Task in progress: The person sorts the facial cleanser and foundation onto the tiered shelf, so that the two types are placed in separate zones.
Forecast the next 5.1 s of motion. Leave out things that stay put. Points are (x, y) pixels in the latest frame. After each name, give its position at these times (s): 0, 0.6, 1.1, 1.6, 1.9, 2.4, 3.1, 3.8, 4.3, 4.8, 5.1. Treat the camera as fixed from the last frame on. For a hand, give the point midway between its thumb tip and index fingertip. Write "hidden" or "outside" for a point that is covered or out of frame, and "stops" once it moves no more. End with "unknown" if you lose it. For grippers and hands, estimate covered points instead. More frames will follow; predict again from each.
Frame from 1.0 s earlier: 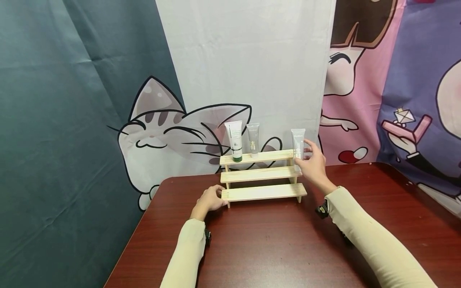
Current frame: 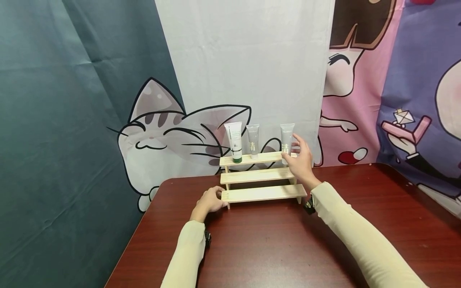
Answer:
clear tube with gold print: (286, 142) (280, 141) (276, 139) stops
right hand: (289, 143) (282, 142) (278, 141) (277, 140) (276, 142) (277, 140) (276, 143) (280, 154) (285, 156) (292, 159) (301, 166)

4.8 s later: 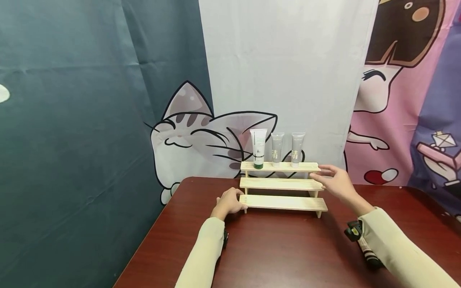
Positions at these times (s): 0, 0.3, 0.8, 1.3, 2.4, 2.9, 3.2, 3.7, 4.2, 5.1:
slim black and beige foundation tube: (366, 252) (366, 252) (366, 252) (366, 252) (366, 252) (362, 245) (361, 244) (360, 244) (350, 226) (326, 203)
right hand: (315, 170) (324, 178) (341, 193) (353, 203) (359, 225) (356, 229) (354, 229) (351, 230) (344, 217) (325, 191)

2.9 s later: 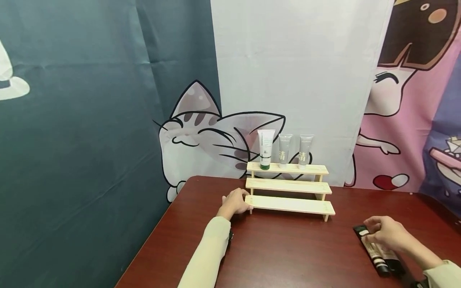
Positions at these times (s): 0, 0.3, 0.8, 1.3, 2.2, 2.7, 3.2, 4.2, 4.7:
slim black and beige foundation tube: (372, 250) (370, 249) (370, 248) (360, 230) (335, 206) (324, 198) (311, 189) (287, 174) (280, 170)
right hand: (364, 234) (363, 233) (359, 235) (352, 221) (333, 194) (324, 185) (313, 176) (289, 163) (282, 160)

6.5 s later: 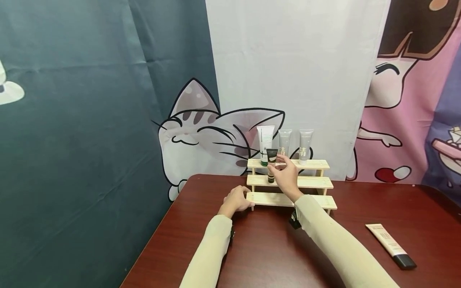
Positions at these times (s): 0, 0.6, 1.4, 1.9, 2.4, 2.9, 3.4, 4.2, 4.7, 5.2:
right hand: (272, 160) (272, 163) (272, 165) (285, 168) (298, 175) (313, 186) (334, 197) (366, 218) (382, 227) (384, 234)

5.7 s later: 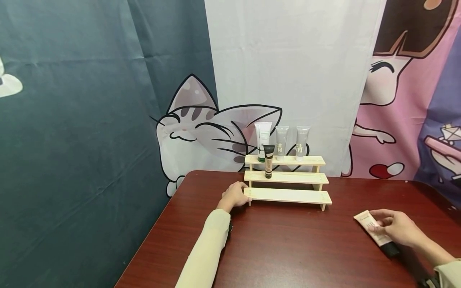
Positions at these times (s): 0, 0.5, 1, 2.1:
pale pink BB cream tube with black cap: (377, 234) (362, 218) (346, 207) hidden
right hand: (372, 223) (359, 208) (345, 198) unknown

